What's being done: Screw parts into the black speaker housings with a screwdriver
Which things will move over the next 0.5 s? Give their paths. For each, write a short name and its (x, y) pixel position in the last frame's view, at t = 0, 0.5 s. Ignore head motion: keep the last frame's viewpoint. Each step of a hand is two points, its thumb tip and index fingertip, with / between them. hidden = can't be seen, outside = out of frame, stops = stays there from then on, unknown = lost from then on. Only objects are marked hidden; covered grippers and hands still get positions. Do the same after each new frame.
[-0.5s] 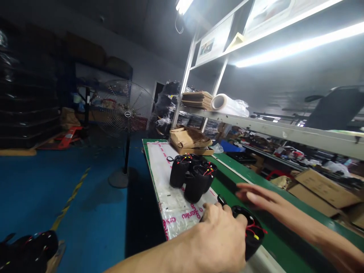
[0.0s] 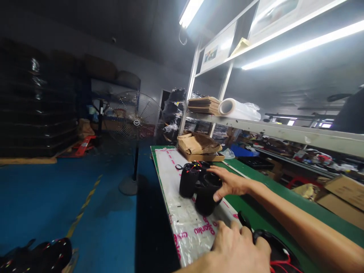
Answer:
right hand: (216, 199)/(208, 169) (213, 196)/(211, 182)

